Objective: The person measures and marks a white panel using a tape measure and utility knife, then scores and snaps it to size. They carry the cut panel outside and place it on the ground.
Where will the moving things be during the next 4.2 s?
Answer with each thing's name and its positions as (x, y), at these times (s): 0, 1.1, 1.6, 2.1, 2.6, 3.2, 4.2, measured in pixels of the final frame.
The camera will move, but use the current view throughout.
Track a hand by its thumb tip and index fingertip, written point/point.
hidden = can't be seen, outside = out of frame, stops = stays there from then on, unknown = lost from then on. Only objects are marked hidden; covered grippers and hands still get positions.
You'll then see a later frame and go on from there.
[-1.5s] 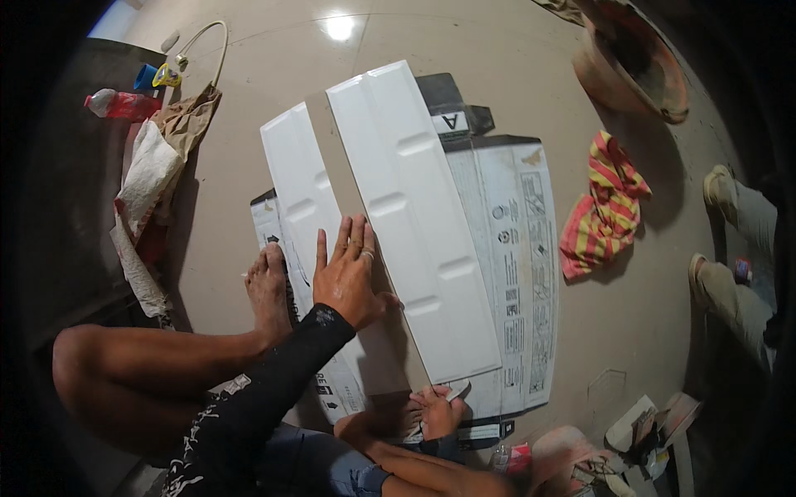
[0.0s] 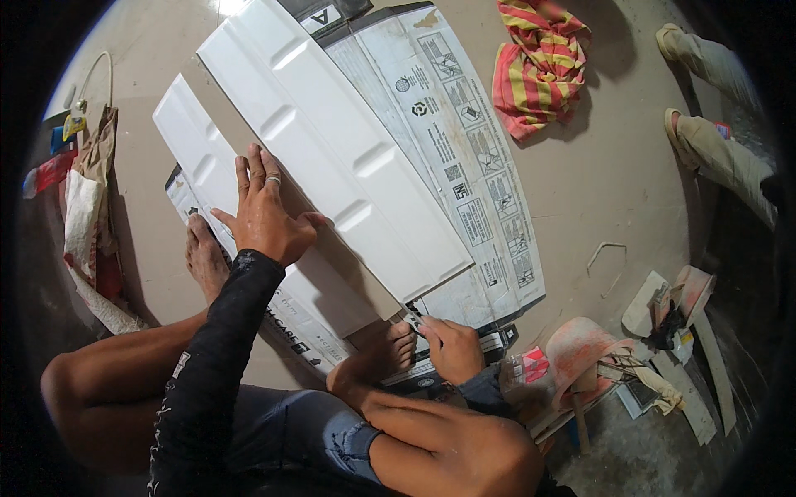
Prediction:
slim metal utility knife: (415, 321) (413, 317) (421, 323) (373, 269) (419, 324) (343, 236) (350, 238)
right hand: (426, 328)/(426, 320) (421, 331)/(421, 324) (435, 340)/(432, 330) (394, 291)/(385, 269) (450, 349)/(440, 335) (369, 263)/(365, 251) (374, 263)/(372, 255)

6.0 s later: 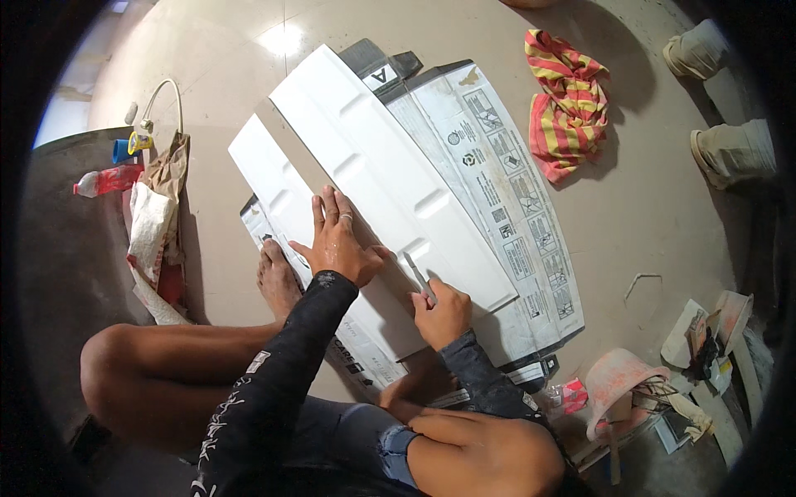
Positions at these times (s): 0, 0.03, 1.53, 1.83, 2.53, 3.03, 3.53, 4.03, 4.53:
long beige tile strip (straightedge): (362, 232) (362, 233) (320, 173) stops
slim metal utility knife: (419, 277) (419, 275) (397, 176) (296, 107) (297, 124) (357, 202) (402, 225) (287, 105) (288, 115)
left hand: (374, 257)/(335, 195) (375, 258)/(335, 196) (359, 241)/(338, 190) (358, 236)/(335, 186) (359, 240)/(338, 188) (363, 234)/(335, 182) (354, 236)/(334, 183) stops
right hand: (416, 297)/(431, 299) (414, 294)/(428, 297) (408, 205)/(410, 186) (309, 117)/(311, 117) (311, 137)/(313, 133) (371, 216)/(369, 205) (419, 245)/(417, 238) (300, 120)/(299, 114) (301, 126)/(307, 125)

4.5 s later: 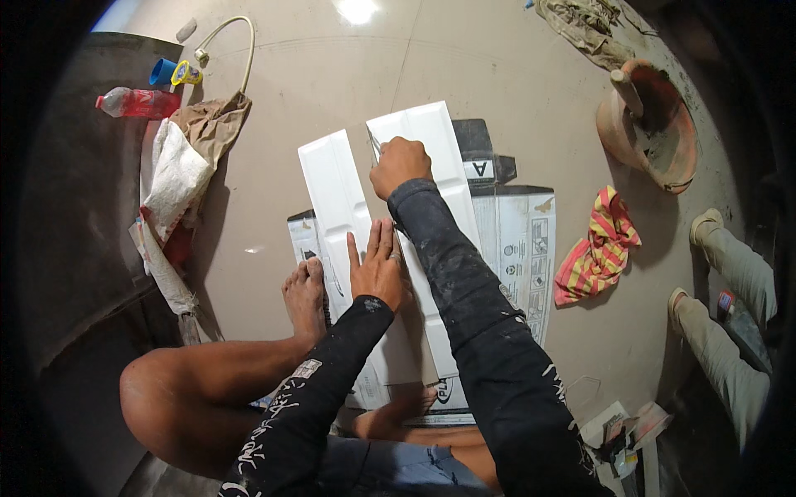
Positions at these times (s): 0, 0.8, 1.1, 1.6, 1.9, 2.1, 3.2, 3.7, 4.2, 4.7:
long beige tile strip (straightedge): (379, 212) (379, 208) (381, 210) (382, 210) (382, 211) (381, 209) (381, 206) (397, 262) (391, 249) (402, 288)
slim metal utility knife: (374, 144) (413, 197) (378, 134) (375, 138) (377, 153) (401, 236) (376, 139) (413, 283) (473, 412) (422, 359)
left hand: (389, 278)/(390, 232) (394, 284)/(389, 228) (396, 279)/(391, 229) (400, 285)/(393, 229) (393, 274)/(392, 231) (394, 273)/(394, 228) (388, 270)/(392, 227) (389, 273)/(387, 220) (383, 263)/(382, 210) (383, 211)/(394, 154)
right hand: (384, 164)/(387, 163) (421, 219)/(417, 207) (386, 157)/(384, 145) (383, 159)/(382, 147) (384, 175)/(390, 169) (407, 253)/(411, 243) (384, 158)/(384, 150) (421, 301)/(422, 293) (472, 428)/(476, 427) (406, 362)/(422, 356)

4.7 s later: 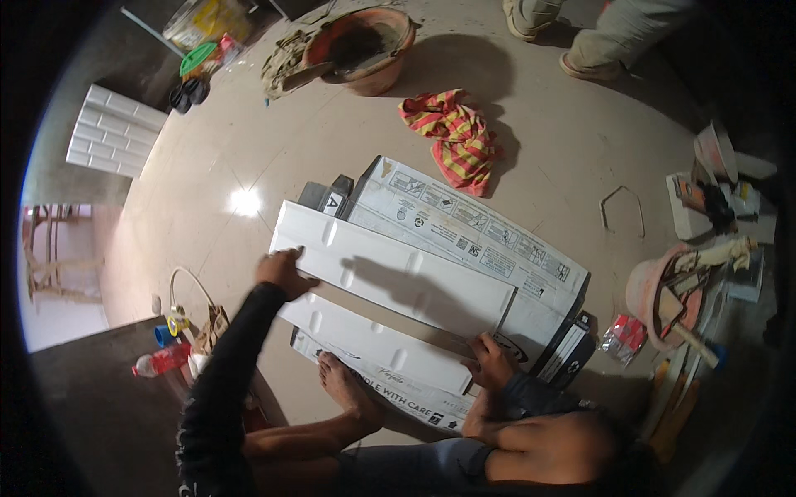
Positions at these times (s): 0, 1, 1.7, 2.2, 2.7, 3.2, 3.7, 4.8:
long beige tile strip (straightedge): (386, 316) (369, 316) (399, 318) (543, 192) (538, 213) (536, 218) (544, 228) (545, 242)
slim metal utility knife: (473, 348) (461, 353) (523, 358) (588, 318) (574, 345) (573, 352) (577, 357) (571, 369)
left hand: (317, 285)/(295, 253) (317, 302)/(324, 292) (358, 328)/(366, 304) (367, 304)/(363, 279) (366, 294)/(330, 270) (317, 290)/(318, 267) (448, 354)/(420, 313) (479, 382)/(500, 350)
right hand: (464, 363)/(470, 346) (473, 373)/(475, 352) (506, 364)/(516, 350) (560, 330)/(585, 310) (546, 349)/(560, 335) (540, 355)/(551, 349) (542, 360)/(555, 359) (539, 368)/(550, 367)

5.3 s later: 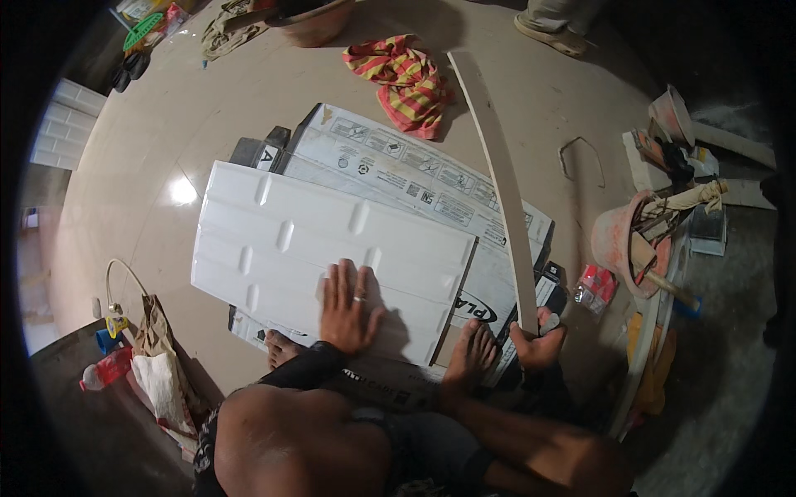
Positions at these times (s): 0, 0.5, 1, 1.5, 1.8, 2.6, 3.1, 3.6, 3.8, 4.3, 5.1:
long beige tile strip (straightedge): (509, 189) (489, 181) (475, 178) (485, 165) (465, 163) (468, 157) (471, 158) (459, 152) (469, 153) (422, 173) (403, 174)
slim metal utility knife: (549, 323) (543, 318) (539, 295) (542, 287) (533, 283) (538, 283) (540, 287) (537, 287) (539, 286) (540, 255) (529, 205)
left hand: (382, 312)/(364, 271) (437, 339)/(442, 295) (404, 332)/(425, 299) (229, 255)/(208, 234) (387, 328)/(382, 284) (270, 244)/(245, 218) (268, 241)/(236, 223) (287, 264)/(274, 237) (236, 239)/(217, 224) (391, 369)/(407, 345) (293, 325)/(299, 321)
right hand: (516, 323)/(528, 324) (503, 328)/(517, 321) (500, 312)/(511, 304) (505, 297)/(524, 282) (496, 294)/(511, 281) (501, 293)/(518, 280) (503, 295)/(519, 287) (499, 296)/(512, 289) (502, 294)/(517, 286) (520, 266)/(528, 254) (517, 210)/(528, 203)

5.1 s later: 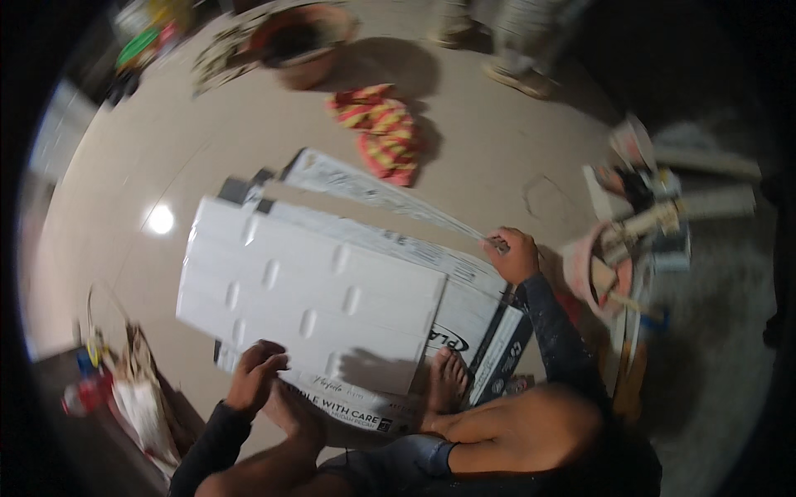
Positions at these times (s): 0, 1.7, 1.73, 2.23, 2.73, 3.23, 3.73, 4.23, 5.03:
slim metal utility knife: (495, 242) (427, 313) (429, 299) (427, 271) (428, 271) (430, 273) (430, 272) (408, 245) (212, 179)
red and black tape measure with yellow blade: hidden (452, 331) (453, 318) (450, 290) (447, 291) (449, 293) (450, 292) (426, 276) (214, 209)
left hand: (280, 358)/(285, 355) (430, 392)/(421, 397) (427, 392)/(421, 396) (403, 395)/(404, 399) (403, 393)/(406, 399) (403, 392)/(407, 397) (403, 394)/(406, 398) (383, 405)/(380, 404) (204, 319)/(204, 318)
right hand: (483, 247)/(494, 240) (449, 349)/(446, 329) (451, 340)/(449, 319) (449, 305)/(447, 283) (445, 306)/(443, 282) (448, 308)/(446, 285) (447, 308)/(444, 285) (423, 302)/(419, 271) (218, 217)/(222, 202)

